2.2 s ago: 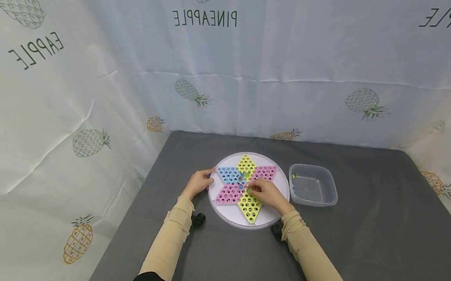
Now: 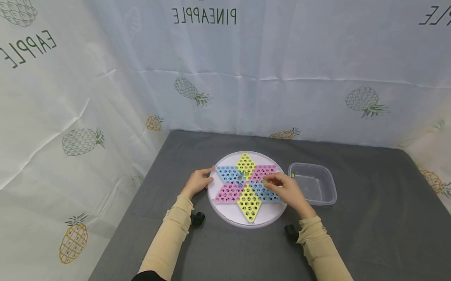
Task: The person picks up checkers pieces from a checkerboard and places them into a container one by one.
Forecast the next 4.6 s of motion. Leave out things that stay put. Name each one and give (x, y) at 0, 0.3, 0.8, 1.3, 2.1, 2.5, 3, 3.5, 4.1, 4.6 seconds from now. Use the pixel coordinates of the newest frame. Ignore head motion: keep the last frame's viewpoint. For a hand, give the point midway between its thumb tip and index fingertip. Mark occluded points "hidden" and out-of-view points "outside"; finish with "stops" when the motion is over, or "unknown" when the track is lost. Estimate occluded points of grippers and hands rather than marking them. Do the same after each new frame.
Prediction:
green glass marble: (264, 182) (272, 181) (282, 177) (294, 180) stops
right hand: (265, 184) (272, 183) (283, 180) (296, 181) (297, 179) (297, 178) (298, 177) (295, 175) (289, 174) (281, 174)

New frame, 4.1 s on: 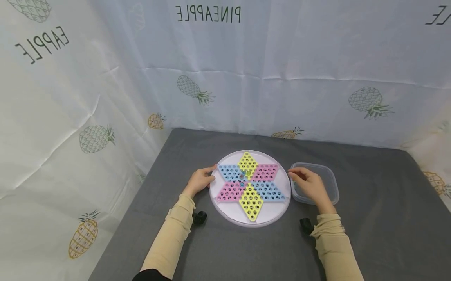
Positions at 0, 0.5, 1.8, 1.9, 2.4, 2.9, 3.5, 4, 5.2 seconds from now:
blue glass marble: (242, 184) (242, 184) (242, 184) (242, 184) (242, 184) (242, 184) (242, 185) (247, 182) (267, 177)
right hand: (291, 173) (283, 174) (250, 180) (248, 181) (243, 185) (242, 187) (242, 188) (247, 185) (267, 178)

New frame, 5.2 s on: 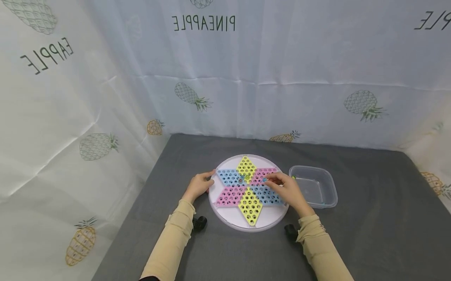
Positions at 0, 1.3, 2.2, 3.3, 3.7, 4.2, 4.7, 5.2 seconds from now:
blue glass marble: (265, 180) (299, 183) (298, 187) hidden hidden hidden hidden hidden
right hand: (266, 182) (301, 183) (303, 184) (300, 178) (289, 177) (272, 175) (260, 176) (252, 179)

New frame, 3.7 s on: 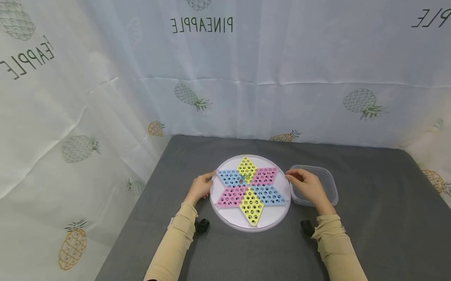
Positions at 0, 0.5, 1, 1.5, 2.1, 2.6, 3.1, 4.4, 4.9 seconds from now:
green glass marble: (248, 177) (248, 177) (248, 177) (248, 177) (248, 178) (248, 178) (247, 178) (258, 177) (267, 175)
right hand: (288, 176) (271, 174) (259, 175) (251, 179) (248, 177) (248, 178) (247, 179) (259, 179) (268, 177)

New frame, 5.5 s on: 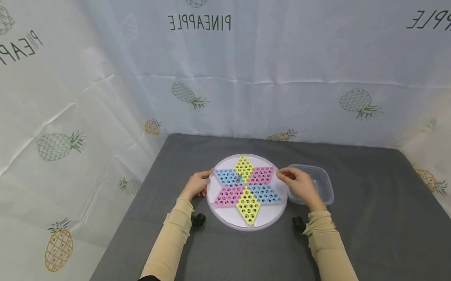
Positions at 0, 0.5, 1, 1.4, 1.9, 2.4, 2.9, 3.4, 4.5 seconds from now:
green glass marble: (278, 173) (286, 175) (292, 179) (294, 181) (293, 183) (292, 183) (300, 196) stops
right hand: (279, 176) (287, 177) (294, 179) (296, 181) (295, 184) (295, 184) (295, 182) (295, 180) (288, 174)

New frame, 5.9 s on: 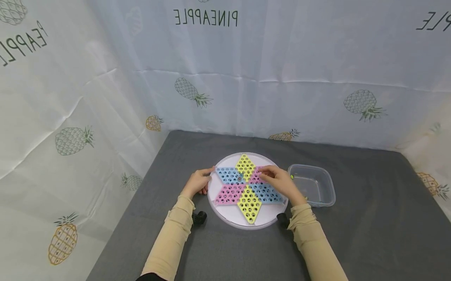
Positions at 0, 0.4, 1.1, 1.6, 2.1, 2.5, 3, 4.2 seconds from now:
blue glass marble: (241, 176) (241, 176) (242, 176) (242, 176) (241, 176) (242, 176) (245, 177) (255, 176)
right hand: (259, 175) (250, 176) (243, 178) (242, 178) (241, 178) (243, 178) (245, 179) (257, 179)

